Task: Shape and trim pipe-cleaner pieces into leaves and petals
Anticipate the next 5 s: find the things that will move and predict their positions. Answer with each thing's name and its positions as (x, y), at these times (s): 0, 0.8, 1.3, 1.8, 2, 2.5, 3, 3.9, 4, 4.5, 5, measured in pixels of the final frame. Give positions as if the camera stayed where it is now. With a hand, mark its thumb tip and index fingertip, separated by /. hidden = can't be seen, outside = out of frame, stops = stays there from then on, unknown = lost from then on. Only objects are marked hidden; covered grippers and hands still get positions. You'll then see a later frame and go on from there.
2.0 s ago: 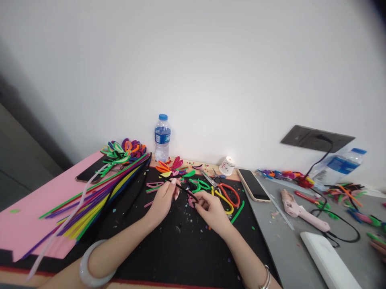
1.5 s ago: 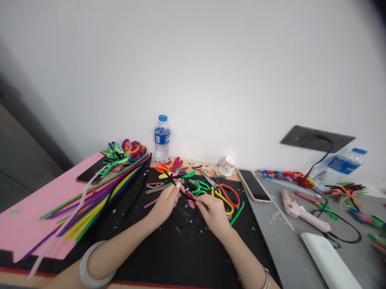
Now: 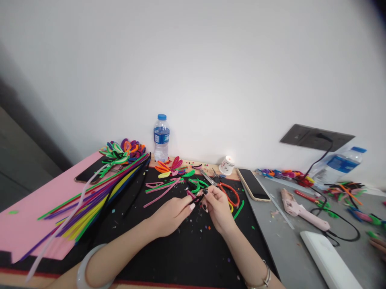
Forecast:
black and pink pipe-cleaner pieces: (198, 200) (199, 196) (199, 197) (200, 197) (200, 197) (198, 194) (195, 195) (199, 208) (199, 210) (195, 218) (194, 211)
left hand: (194, 206)/(195, 213) (192, 202)/(188, 213) (192, 200)/(190, 212) (193, 200)/(189, 214) (193, 200)/(190, 213) (192, 196)/(190, 207) (191, 193)/(185, 204) (194, 207)/(186, 216) (193, 210)/(185, 217) (193, 220)/(182, 226) (193, 215)/(181, 222)
right hand: (205, 190)/(207, 196) (208, 187)/(206, 190) (208, 189)/(207, 192) (211, 189)/(212, 193) (212, 188)/(212, 192) (206, 191)/(207, 192) (200, 199)/(201, 192) (192, 212)/(196, 214) (193, 214)/(197, 215) (190, 222)/(195, 222) (189, 216)/(194, 221)

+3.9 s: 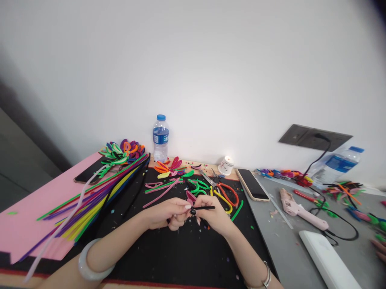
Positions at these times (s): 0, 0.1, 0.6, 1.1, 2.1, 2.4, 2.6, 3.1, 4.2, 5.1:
black and pink pipe-cleaner pieces: (198, 208) (198, 210) (194, 218) (193, 211) (200, 210) (198, 204) (195, 202) (198, 205) (194, 208) (190, 211)
left hand: (193, 207)/(185, 216) (192, 209)/(184, 217) (192, 219)/(181, 226) (192, 215)/(180, 222) (193, 206)/(191, 218) (192, 201)/(187, 212) (191, 202)/(186, 212) (190, 203)/(185, 213) (195, 213)/(191, 228) (196, 209)/(191, 214)
right hand: (191, 212)/(195, 214) (191, 213)/(195, 215) (189, 222)/(194, 222) (188, 216)/(193, 220) (194, 199)/(197, 212) (202, 193)/(200, 191) (198, 201)/(196, 195) (194, 206)/(191, 202) (193, 209)/(198, 216) (196, 204)/(200, 207)

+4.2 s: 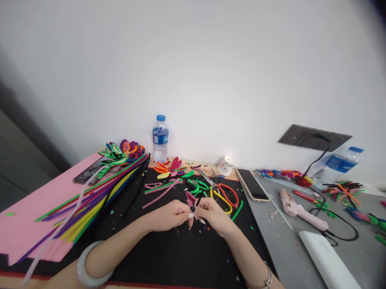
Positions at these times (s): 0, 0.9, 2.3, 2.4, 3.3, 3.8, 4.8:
black and pink pipe-cleaner pieces: (194, 208) (190, 211) (184, 198) (184, 197) (188, 207) (189, 216) (190, 209)
left hand: (195, 214)/(190, 229) (195, 209)/(191, 215) (189, 194)/(187, 199) (189, 193)/(187, 198) (189, 196)/(186, 201) (196, 210)/(193, 214) (194, 206)/(188, 212)
right hand: (193, 209)/(197, 217) (196, 204)/(200, 208) (191, 208)/(193, 215) (191, 206)/(194, 213) (195, 203)/(201, 208) (196, 200)/(202, 210) (200, 195)/(208, 203)

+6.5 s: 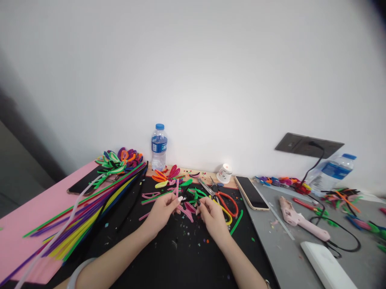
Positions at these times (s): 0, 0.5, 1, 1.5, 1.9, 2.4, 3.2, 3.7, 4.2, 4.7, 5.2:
black and pink pipe-cleaner pieces: (183, 205) (186, 208) (184, 206) (185, 206) (184, 205) (184, 203) (188, 209) (189, 213) (192, 212) (192, 215) (194, 215)
left hand: (183, 197)/(178, 208) (188, 201)/(184, 211) (185, 197)/(180, 208) (187, 198)/(180, 210) (185, 196)/(178, 208) (183, 195)/(178, 207) (193, 209)/(189, 221) (200, 222)/(188, 234) (199, 224)/(190, 234) (194, 224)/(183, 240) (189, 215)/(184, 227)
right hand: (199, 206)/(198, 211) (192, 208)/(197, 211) (194, 208)/(194, 212) (196, 206)/(200, 215) (199, 205)/(202, 214) (195, 208)/(198, 206) (194, 205)/(194, 211) (188, 214)/(194, 217) (186, 218)/(192, 217) (186, 216)/(191, 221) (194, 205)/(197, 210)

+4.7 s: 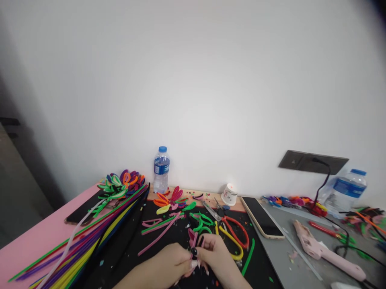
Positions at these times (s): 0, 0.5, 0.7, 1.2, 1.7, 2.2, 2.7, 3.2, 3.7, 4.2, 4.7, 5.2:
left hand: (199, 260)/(187, 283) (193, 247)/(188, 264) (193, 245)/(193, 244) (192, 244)/(197, 241) (194, 236)/(193, 234) (193, 238)/(190, 248) (192, 244)/(197, 240) (194, 249)/(195, 245) (199, 255)/(199, 272) (198, 254)/(195, 272) (198, 251)/(191, 263) (199, 255)/(193, 271)
right hand: (190, 249)/(196, 254) (199, 234)/(202, 240) (203, 231)/(206, 237) (200, 234)/(203, 242) (202, 233)/(207, 243) (202, 235)/(208, 244) (202, 234)/(204, 244) (198, 237)/(201, 247) (201, 242)/(207, 252) (198, 247)/(199, 250) (195, 247)/(196, 243) (194, 245)/(198, 253)

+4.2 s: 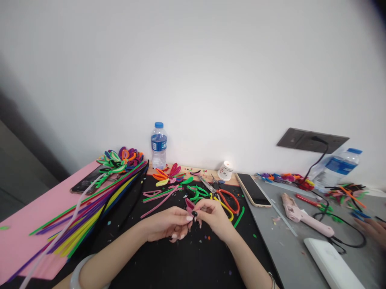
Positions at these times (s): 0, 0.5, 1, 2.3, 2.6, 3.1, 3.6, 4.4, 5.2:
left hand: (193, 217)/(191, 230) (194, 215)/(188, 224) (195, 218)/(190, 229) (191, 210)/(190, 221) (191, 213)/(190, 225) (188, 214)/(185, 229) (189, 219)/(190, 229) (192, 212)/(189, 224) (187, 208)/(186, 224)
right hand: (194, 212)/(195, 214) (192, 212)/(192, 209) (190, 211)/(194, 217) (192, 210)/(192, 210) (192, 212)/(193, 211) (189, 217)/(191, 215) (189, 211)/(196, 217) (196, 205)/(197, 218) (196, 203)/(200, 215)

